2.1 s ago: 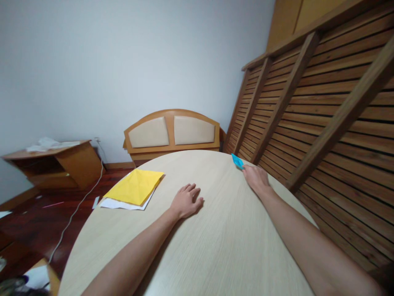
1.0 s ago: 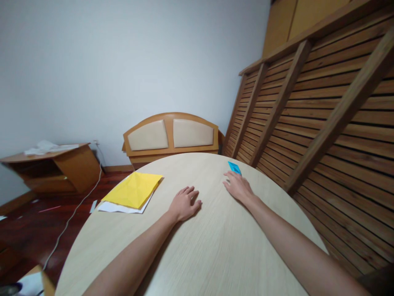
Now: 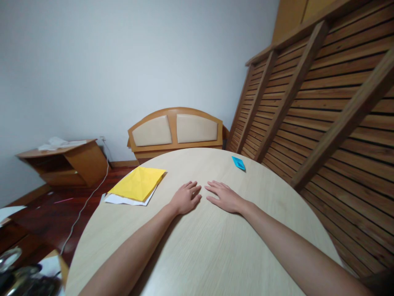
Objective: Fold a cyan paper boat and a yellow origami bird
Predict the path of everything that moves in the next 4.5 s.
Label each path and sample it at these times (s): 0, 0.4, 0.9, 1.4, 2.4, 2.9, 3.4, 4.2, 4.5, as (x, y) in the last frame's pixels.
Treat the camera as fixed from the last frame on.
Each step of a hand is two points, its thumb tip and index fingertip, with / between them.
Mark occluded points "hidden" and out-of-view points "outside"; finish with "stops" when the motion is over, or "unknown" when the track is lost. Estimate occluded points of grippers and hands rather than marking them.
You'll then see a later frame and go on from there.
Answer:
yellow origami paper: (139, 183) (139, 183) (138, 183) (174, 179) (212, 208) (211, 206) (211, 203) (210, 200) (209, 197)
left hand: (201, 195)/(201, 188) (175, 179)/(173, 174) (167, 181)/(164, 181) (193, 187)/(196, 185) (206, 202)/(203, 187) (199, 195)/(196, 183) (199, 193)/(197, 181) (205, 199)/(202, 186) (197, 193)/(193, 182)

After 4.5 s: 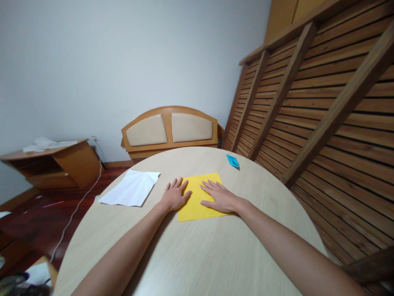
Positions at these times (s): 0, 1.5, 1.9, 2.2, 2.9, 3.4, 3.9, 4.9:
yellow origami paper: (203, 196) (202, 185) (204, 182) (204, 182) (203, 179) (202, 179) (202, 180) (205, 188)
left hand: (191, 192)/(187, 181) (199, 208)/(199, 191) (194, 200)/(197, 194) (191, 197)/(194, 193) (186, 188)/(186, 181) (184, 183)/(179, 168) (183, 183)/(176, 169) (197, 201)/(201, 191)
right hand: (200, 204)/(199, 186) (212, 204)/(208, 185) (219, 197)/(215, 185) (221, 193)/(216, 186) (222, 182)/(218, 185) (222, 180)/(224, 184) (221, 181)/(221, 180) (219, 185)/(215, 175)

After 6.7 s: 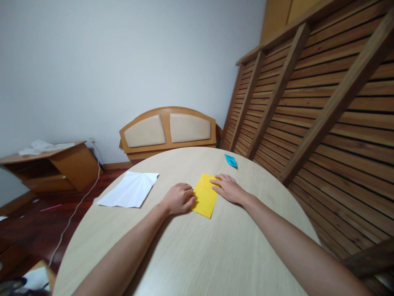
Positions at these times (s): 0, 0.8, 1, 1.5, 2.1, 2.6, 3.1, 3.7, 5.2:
yellow origami paper: (205, 195) (199, 191) (199, 190) (198, 190) (198, 191) (198, 189) (198, 190) (198, 190) (197, 184)
left hand: (195, 198)/(193, 200) (193, 194)/(194, 187) (193, 193)/(194, 187) (192, 192)/(194, 187) (186, 194)/(191, 183) (187, 194)/(192, 187) (187, 193)/(192, 188) (188, 193)/(192, 188) (191, 196)/(193, 190)
right hand: (212, 187)/(209, 181) (205, 201)/(201, 191) (207, 211)/(200, 192) (207, 211)/(201, 192) (206, 212)/(199, 194) (207, 204)/(201, 195) (208, 201)/(202, 196) (206, 208)/(202, 199) (205, 189)/(207, 193)

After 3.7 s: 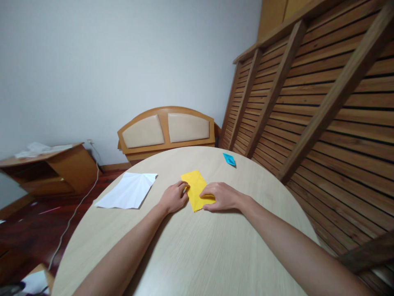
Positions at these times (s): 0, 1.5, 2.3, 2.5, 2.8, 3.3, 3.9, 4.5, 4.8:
yellow origami paper: (196, 190) (195, 183) (196, 176) (196, 174) (197, 177) (201, 194) (199, 201) (200, 206) (199, 202)
left hand: (186, 193)/(190, 188) (189, 196)/(192, 189) (186, 183)/(187, 186) (187, 184)/(187, 186) (187, 183)/(189, 184) (184, 190)/(194, 189) (192, 187)/(193, 188) (194, 190)/(194, 193) (192, 188)/(192, 190)
right hand: (204, 207)/(201, 198) (204, 189)/(205, 193) (204, 183)/(202, 180) (204, 181)/(202, 182) (204, 180)/(202, 178) (210, 180)/(204, 181) (202, 186)/(198, 180) (199, 187)/(198, 188) (201, 183)/(199, 182)

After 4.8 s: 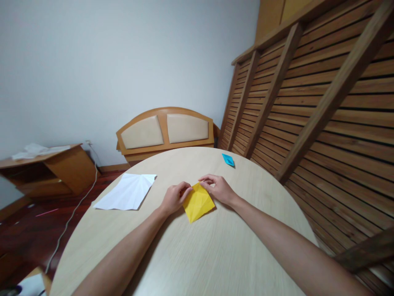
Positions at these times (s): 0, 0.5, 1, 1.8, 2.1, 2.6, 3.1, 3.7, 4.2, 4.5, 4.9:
yellow origami paper: (198, 202) (196, 193) (196, 188) (195, 197) (196, 204) (198, 207) (197, 201) (195, 192) (198, 199) (204, 207) (202, 203)
left hand: (191, 188)/(191, 191) (187, 185)/(187, 186) (189, 184)/(187, 189) (189, 185)/(189, 184) (191, 187)/(191, 190) (194, 191)/(193, 194) (191, 187)/(189, 190) (188, 182)/(185, 185) (190, 185)/(189, 188) (195, 192)/(195, 196) (194, 190)/(193, 194)
right hand: (200, 184)/(198, 183) (200, 182)/(199, 182) (202, 177)/(202, 176) (200, 184)/(198, 186) (198, 189)/(195, 190) (199, 188)/(199, 191) (198, 190)/(197, 189) (200, 185)/(199, 187) (201, 185)/(200, 186) (198, 186)/(199, 189) (200, 181)/(201, 186)

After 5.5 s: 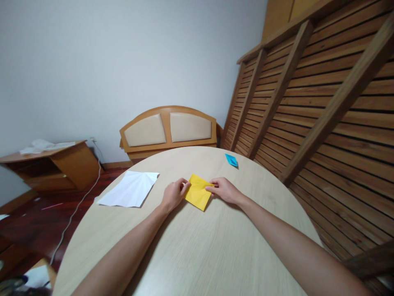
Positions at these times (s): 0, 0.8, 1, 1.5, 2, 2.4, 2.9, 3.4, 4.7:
yellow origami paper: (199, 192) (198, 188) (199, 188) (200, 187) (199, 187) (201, 182) (200, 187) (198, 189) (195, 172)
left hand: (189, 184)/(188, 186) (192, 191)/(195, 190) (192, 191)/(194, 192) (192, 193)/(195, 189) (192, 191)/(194, 178) (194, 192)/(197, 186) (196, 194)/(196, 192) (199, 200)/(199, 191) (185, 176)/(184, 179)
right hand: (204, 189)/(206, 193) (200, 200)/(198, 188) (210, 195)/(203, 187) (199, 198)/(202, 187) (204, 191)/(205, 191) (207, 187)/(204, 184) (215, 177)/(216, 173) (217, 179)/(212, 180) (205, 186)/(202, 184)

